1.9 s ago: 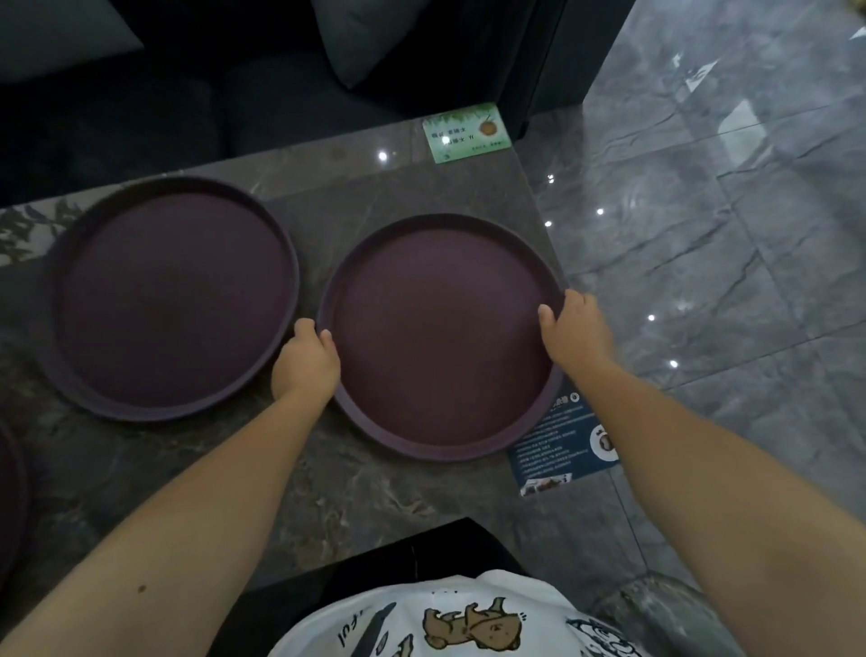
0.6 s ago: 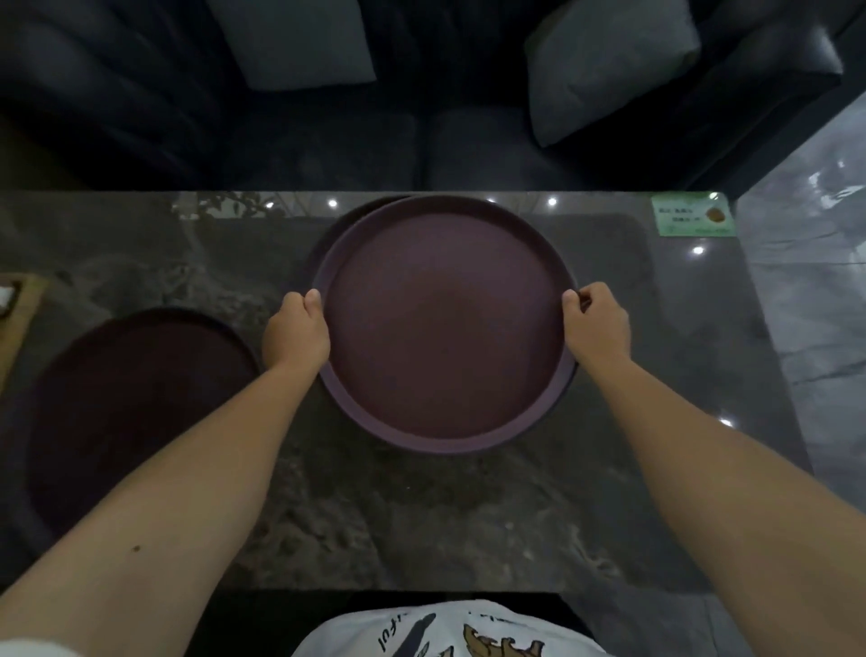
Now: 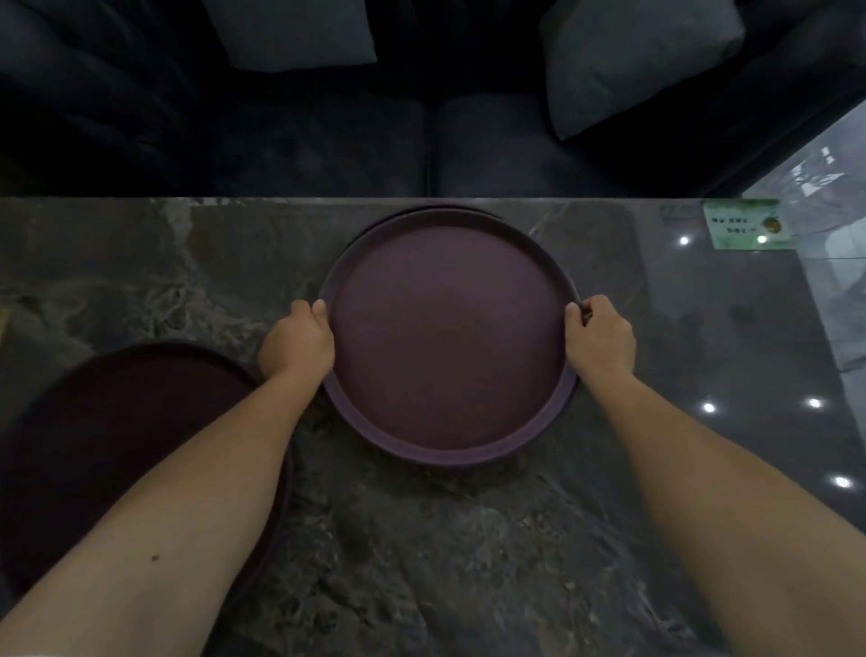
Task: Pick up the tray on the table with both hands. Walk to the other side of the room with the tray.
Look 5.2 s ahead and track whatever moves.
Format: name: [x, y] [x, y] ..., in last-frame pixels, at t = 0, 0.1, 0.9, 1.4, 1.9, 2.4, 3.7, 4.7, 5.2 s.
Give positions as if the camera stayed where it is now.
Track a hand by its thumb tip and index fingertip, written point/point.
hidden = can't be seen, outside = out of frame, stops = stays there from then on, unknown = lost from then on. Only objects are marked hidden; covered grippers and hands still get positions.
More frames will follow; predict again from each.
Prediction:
round purple tray: [449, 336] [446, 334] [447, 320] [440, 337] [369, 424] [180, 518] [141, 499] [168, 490] [501, 574]
left hand: [315, 300]/[301, 320] [314, 299]/[300, 318] [319, 285]/[305, 302] [288, 308]/[285, 331] [146, 429]/[168, 455] outside outside outside [333, 435]/[325, 451]
right hand: [574, 304]/[579, 315] [570, 305]/[577, 316] [569, 297]/[576, 317] [581, 296]/[581, 324] [537, 334]/[540, 367] [335, 399]/[364, 413] [273, 428]/[306, 433] [332, 424]/[349, 458] [739, 628]/outside

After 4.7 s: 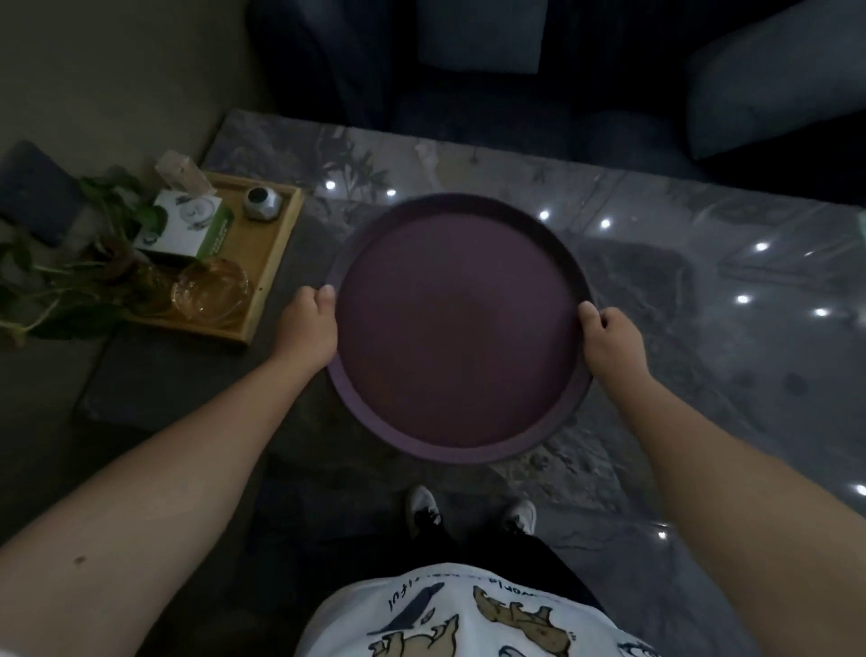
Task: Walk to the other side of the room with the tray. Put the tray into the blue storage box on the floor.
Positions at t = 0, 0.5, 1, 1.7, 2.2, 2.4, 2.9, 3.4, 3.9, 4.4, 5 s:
round purple tray: [459, 328] [741, 415] outside outside outside outside outside outside outside outside outside
left hand: [324, 284]/[324, 309] [629, 289]/[600, 310] outside outside outside outside outside outside outside outside outside
right hand: [585, 303]/[589, 334] outside outside outside outside outside outside outside outside outside outside

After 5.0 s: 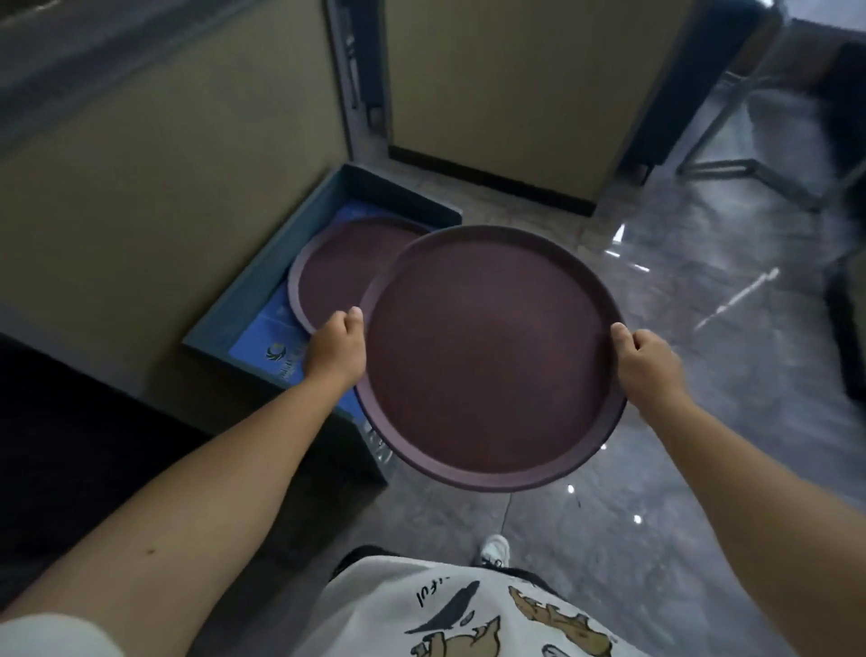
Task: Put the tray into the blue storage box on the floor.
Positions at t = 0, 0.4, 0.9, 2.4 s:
round purple tray: [491, 358] [437, 298] [388, 279] [380, 278]
left hand: [353, 306]/[356, 334] [307, 295]/[318, 320] [288, 301]/[296, 325] [296, 315]/[299, 333]
right hand: [618, 324]/[624, 361] [525, 241]/[538, 268] [446, 217]/[461, 237] [420, 231]/[437, 229]

